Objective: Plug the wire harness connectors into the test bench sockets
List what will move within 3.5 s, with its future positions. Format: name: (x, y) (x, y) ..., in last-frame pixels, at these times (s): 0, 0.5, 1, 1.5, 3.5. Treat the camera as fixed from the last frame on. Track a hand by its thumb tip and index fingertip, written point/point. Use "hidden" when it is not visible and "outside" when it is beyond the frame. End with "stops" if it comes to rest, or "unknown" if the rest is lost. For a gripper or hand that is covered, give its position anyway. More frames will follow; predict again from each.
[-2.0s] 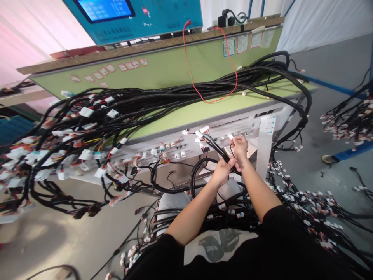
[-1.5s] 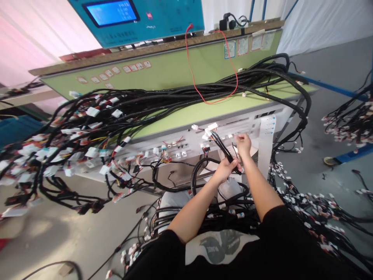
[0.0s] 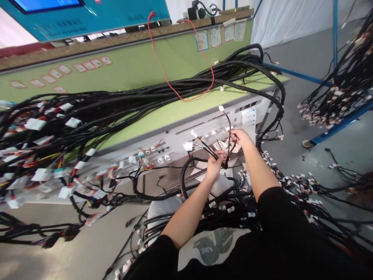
right hand: (229, 132)/(229, 132) (228, 130)/(229, 132) (228, 130)/(228, 132) (231, 124)/(233, 125) (220, 135)/(223, 135)

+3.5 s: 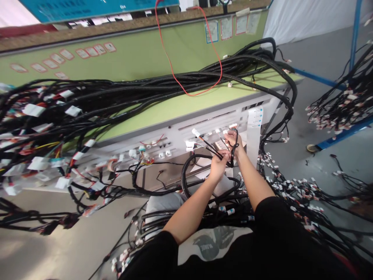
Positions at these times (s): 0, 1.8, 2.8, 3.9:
black wire harness with white connectors: (217, 157) (216, 158) (222, 169) (209, 169)
left hand: (230, 153)/(229, 154) (227, 157)/(225, 153) (222, 164)/(223, 164) (216, 166)/(216, 169)
right hand: (224, 134)/(227, 134) (244, 134)/(245, 131) (264, 138)/(260, 140) (213, 140)/(210, 139)

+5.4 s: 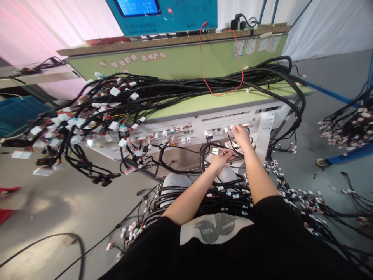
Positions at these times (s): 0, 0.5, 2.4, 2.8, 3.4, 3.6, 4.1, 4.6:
black wire harness with white connectors: (225, 154) (226, 149) (227, 146) (224, 144) stops
left hand: (233, 153)/(232, 153) (242, 153)/(245, 151) (237, 169)/(235, 171) stops
right hand: (229, 131)/(230, 132) (232, 147)/(230, 143) (242, 131)/(244, 129) (246, 129)/(247, 128) (252, 126)/(252, 127) (251, 129)/(251, 132) (248, 129)/(250, 133) (248, 128)/(250, 132)

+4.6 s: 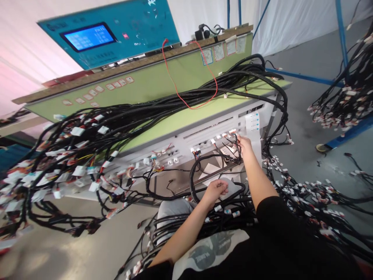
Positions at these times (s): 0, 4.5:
black wire harness with white connectors: (214, 156) (201, 166)
left hand: (229, 185)/(227, 186) (198, 159)/(199, 162)
right hand: (236, 134)/(238, 138) (203, 170)/(205, 169)

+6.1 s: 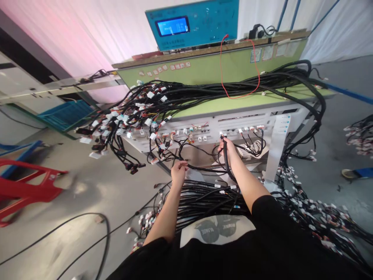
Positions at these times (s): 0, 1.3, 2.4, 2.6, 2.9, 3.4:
black wire harness with white connectors: hidden (233, 158) (251, 177) (255, 172) (263, 172) (267, 185)
left hand: (184, 168)/(186, 163) (189, 170)/(190, 167) (258, 161)/(258, 160) (259, 163)/(259, 160) (265, 174)/(262, 170) (272, 186)/(265, 178)

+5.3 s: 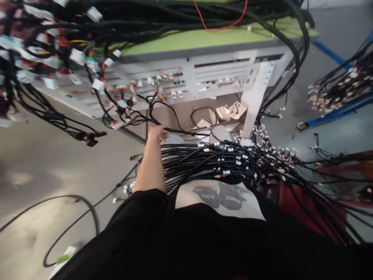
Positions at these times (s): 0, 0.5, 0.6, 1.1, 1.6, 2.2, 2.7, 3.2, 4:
left hand: (166, 128)/(163, 126) (144, 110)/(153, 114) (140, 109)/(149, 114) (147, 113)/(156, 120) (148, 117)/(161, 116) (120, 114)/(132, 113) (124, 113)/(123, 111) (132, 130)/(138, 136) (126, 95)/(122, 94)

